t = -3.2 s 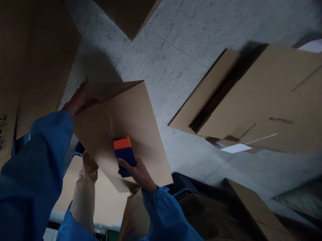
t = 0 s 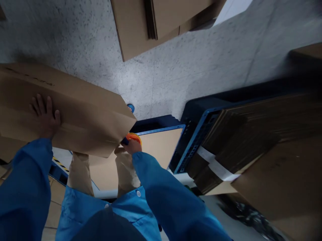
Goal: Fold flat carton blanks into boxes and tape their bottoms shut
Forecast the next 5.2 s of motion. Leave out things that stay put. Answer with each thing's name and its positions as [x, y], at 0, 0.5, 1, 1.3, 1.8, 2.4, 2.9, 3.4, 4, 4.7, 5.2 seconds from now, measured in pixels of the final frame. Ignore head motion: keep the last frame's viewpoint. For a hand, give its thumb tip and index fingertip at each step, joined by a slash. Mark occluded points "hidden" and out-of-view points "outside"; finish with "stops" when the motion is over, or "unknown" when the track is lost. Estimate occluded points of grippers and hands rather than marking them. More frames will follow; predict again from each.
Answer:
brown cardboard box: [63, 110] [72, 116] [63, 127] [63, 127] [63, 127] [63, 127] [63, 127] [63, 127] [63, 127] [55, 127] [49, 128]
orange and blue tape dispenser: [132, 146] [132, 139] [129, 136] [21, 194] outside outside outside outside outside [12, 118] [32, 140]
left hand: [59, 110]/[50, 96] [62, 115]/[56, 102] [43, 134]/[47, 119] [12, 187]/[38, 164] [8, 191]/[25, 181] [16, 166]/[23, 161] [15, 158]/[23, 155] [16, 156]/[28, 152] [26, 144]/[34, 142] unknown

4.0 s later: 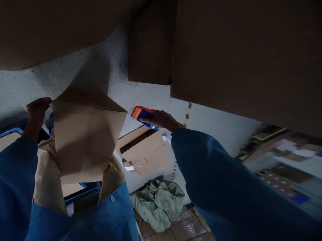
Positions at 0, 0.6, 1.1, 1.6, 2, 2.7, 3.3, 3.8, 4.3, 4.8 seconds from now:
brown cardboard box: [87, 134] [88, 131] [89, 129] [88, 132] [90, 132] [89, 132] [88, 132] [85, 134] [81, 123] [79, 119]
orange and blue tape dispenser: [144, 116] [120, 133] [100, 146] [96, 146] [96, 146] [96, 146] [96, 146] [96, 146] [96, 146] [85, 128]

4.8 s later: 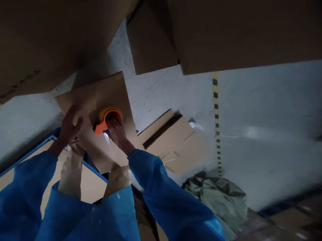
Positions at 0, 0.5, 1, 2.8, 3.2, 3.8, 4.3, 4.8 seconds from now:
brown cardboard box: [101, 117] [111, 106] [111, 106] [122, 104] [114, 107] [122, 109] [118, 108] [113, 109]
orange and blue tape dispenser: [108, 120] [126, 162] [156, 189] [108, 162] [116, 176] [137, 153] stops
left hand: [84, 118]/[81, 108] [137, 160]/[128, 157] [170, 182]/[159, 179] [159, 155]/[156, 145] [163, 154]/[157, 143] [159, 161]/[158, 153] [158, 160]/[160, 156] [158, 152]/[157, 153]
right hand: [107, 130]/[105, 123] [120, 171]/[119, 163] [153, 195]/[143, 194] [111, 160]/[105, 160] [122, 176]/[115, 172] [135, 162]/[136, 157] [125, 167]/[119, 161] [124, 166]/[116, 161]

